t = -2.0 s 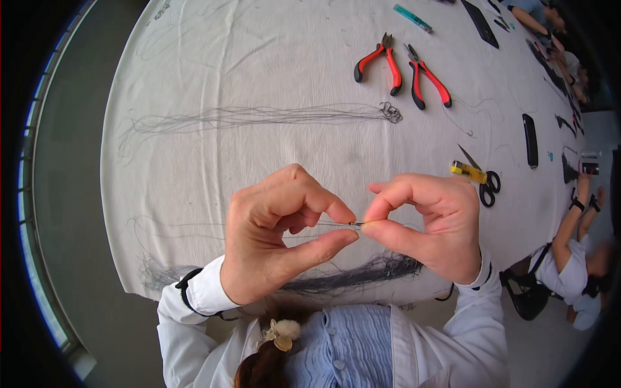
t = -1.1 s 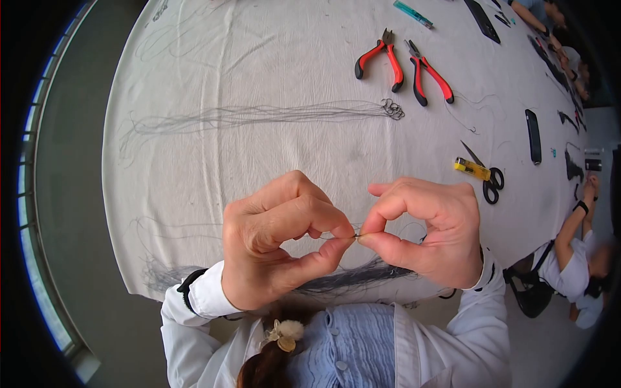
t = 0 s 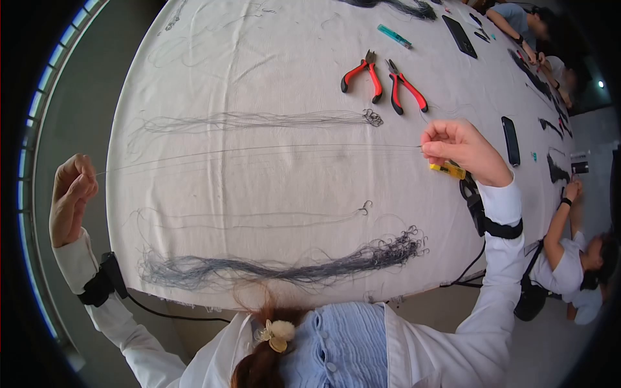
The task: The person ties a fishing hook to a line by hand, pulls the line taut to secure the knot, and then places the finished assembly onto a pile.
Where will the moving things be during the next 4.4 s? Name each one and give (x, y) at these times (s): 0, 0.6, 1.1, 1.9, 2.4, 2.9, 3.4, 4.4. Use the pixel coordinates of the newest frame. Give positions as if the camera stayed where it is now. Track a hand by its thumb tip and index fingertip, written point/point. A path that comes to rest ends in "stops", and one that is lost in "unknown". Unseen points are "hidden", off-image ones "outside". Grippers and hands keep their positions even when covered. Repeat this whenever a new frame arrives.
fishing hook with thin line: (417, 146) (381, 119) hidden hidden hidden hidden hidden hidden
fishing hook with thin line: hidden hidden hidden (410, 276) (358, 251) (408, 286) (277, 189) (307, 168)
left hand: (88, 175)/(86, 187) (133, 128)/(131, 117) (234, 228)/(244, 196) (394, 302)/(392, 287) (289, 284)/(269, 275) (258, 263)/(247, 254) (278, 164)/(277, 165) (295, 161)/(298, 161)
right hand: (427, 145)/(430, 149) (395, 113)/(392, 113) (408, 230)/(415, 228) (417, 277)/(421, 267) (433, 244)/(432, 241) (534, 284)/(540, 269) (285, 386)/(263, 382) (340, 159)/(327, 164)

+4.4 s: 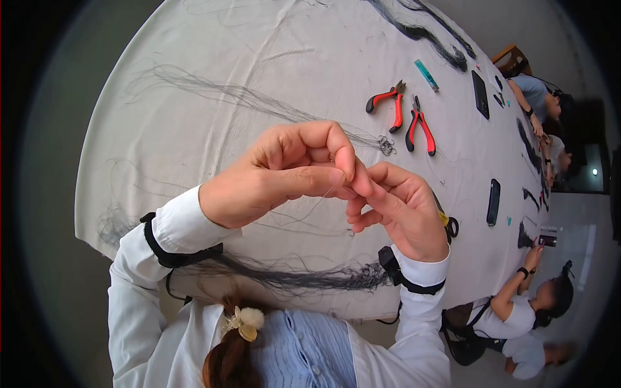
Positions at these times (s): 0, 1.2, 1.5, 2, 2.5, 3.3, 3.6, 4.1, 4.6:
fishing hook with thin line: (342, 184) (360, 199) (358, 200) (359, 201) (360, 193) (363, 201) (362, 205) (355, 207) (352, 208)
left hand: (342, 177)/(342, 176) (337, 208)/(335, 200) (335, 203)/(335, 197) (334, 204)/(334, 200) (338, 199)/(334, 193) (341, 210)/(338, 199) (336, 207)/(337, 201) (330, 208)/(332, 205) (331, 211)/(330, 200)
right hand: (373, 185)/(354, 184) (373, 206)/(374, 200) (362, 208)/(365, 200) (368, 203)/(372, 192) (378, 195)/(388, 185) (370, 208)/(374, 202) (367, 210)/(375, 209) (359, 214)/(367, 213) (363, 223)/(364, 207)

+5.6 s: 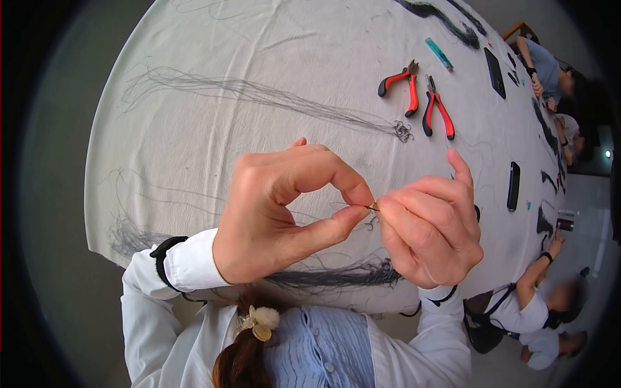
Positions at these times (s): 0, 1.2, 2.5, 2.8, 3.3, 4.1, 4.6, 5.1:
fishing hook with thin line: (374, 208) (364, 217) (370, 218) (375, 215) (371, 218) (363, 224) (372, 215) (370, 219)
left hand: (350, 220)/(347, 210) (333, 219)/(335, 222) (355, 222)/(346, 213) (362, 226)/(351, 214) (345, 218)/(349, 216) (350, 229)/(345, 226) (364, 233)/(359, 217) (344, 211)/(353, 211)
right hand: (388, 210)/(383, 207) (379, 224)/(383, 226) (385, 220)/(395, 225) (385, 219)/(398, 225) (381, 223)/(394, 229) (376, 218)/(386, 223) (384, 217)/(394, 221) (378, 231)/(386, 234)

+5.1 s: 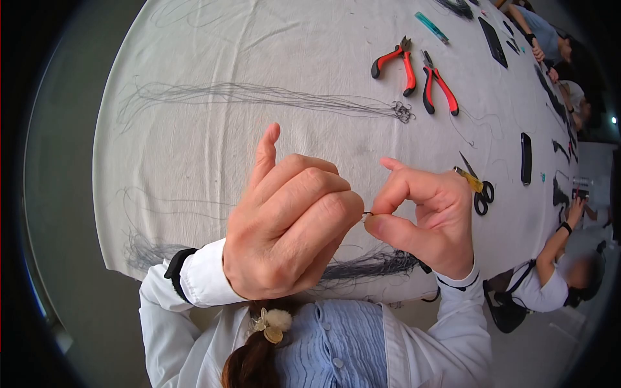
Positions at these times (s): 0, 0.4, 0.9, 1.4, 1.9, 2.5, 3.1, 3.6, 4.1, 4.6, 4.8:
fishing hook with thin line: (368, 213) (360, 211) (366, 217) (377, 204) (370, 210) (358, 204) (366, 208) stops
left hand: (339, 207)/(346, 207) (345, 220)/(339, 213) (352, 230)/(354, 222) (360, 219)/(357, 194) (342, 207)/(350, 201) (343, 212)/(337, 211) (356, 208)/(356, 209) (346, 182)/(358, 209) (348, 186)/(355, 211) (358, 219)/(350, 212) (347, 219)/(342, 210)
right hand: (377, 225)/(387, 228) (378, 217)/(387, 220) (391, 212)/(382, 212) (388, 208)/(398, 212) (378, 222)/(391, 224) (382, 210)/(379, 214) (387, 201)/(387, 205) unknown

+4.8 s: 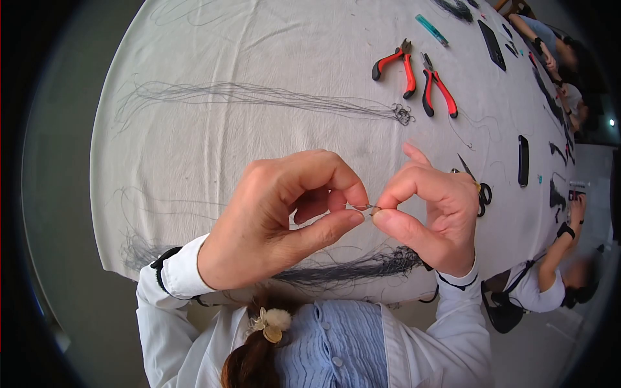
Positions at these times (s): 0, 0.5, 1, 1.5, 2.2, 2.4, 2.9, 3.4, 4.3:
fishing hook with thin line: (371, 208) (371, 213) (365, 214) (363, 217) (375, 208) (376, 209) (375, 211) (373, 214) (365, 220)
left hand: (350, 220)/(345, 212) (351, 221)/(345, 207) (334, 211)/(350, 210) (343, 222)/(338, 218) (356, 211)/(354, 206) (358, 207)/(359, 210) (356, 209)/(356, 214) (356, 203)/(354, 215) (357, 223)/(344, 218)
right hand: (386, 213)/(397, 217) (384, 222)/(390, 223) (375, 220)/(383, 223) (384, 217)/(386, 223) (389, 214)/(397, 218) (392, 212)/(398, 215) (393, 211)/(395, 213) (390, 218)/(400, 222) (375, 221)/(387, 227)

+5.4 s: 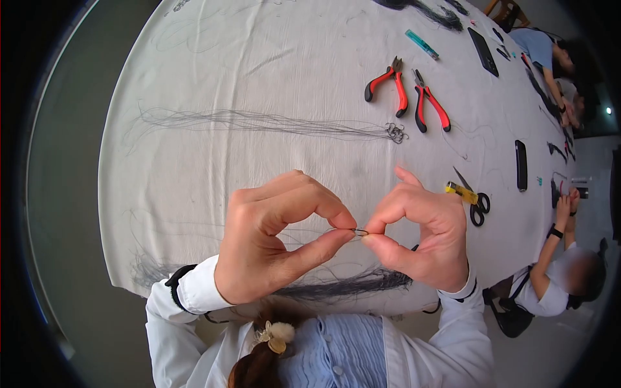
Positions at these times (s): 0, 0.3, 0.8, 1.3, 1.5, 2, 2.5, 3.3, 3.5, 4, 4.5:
fishing hook with thin line: (361, 232) (359, 228) (354, 228) (361, 230) (362, 237) (356, 233) (361, 217) (357, 211) (355, 211) (351, 211) (351, 219)
left hand: (342, 239)/(337, 230) (339, 236)/(337, 229) (338, 235)/(334, 226) (347, 238)/(347, 226) (335, 238)/(338, 237) (330, 235)/(330, 230) (345, 216)/(341, 218) (338, 215)/(342, 214) (336, 213)/(343, 211) (333, 212)/(329, 216) (338, 218)/(328, 227)
right hand: (372, 237)/(382, 239) (369, 232)/(380, 233) (367, 233)/(374, 234) (372, 234)/(387, 237) (370, 241)/(385, 245) (368, 240)/(378, 243) (372, 219)/(381, 225) (370, 216)/(368, 212) (368, 215)/(369, 212) (359, 219)/(362, 204) (364, 220)/(359, 214)

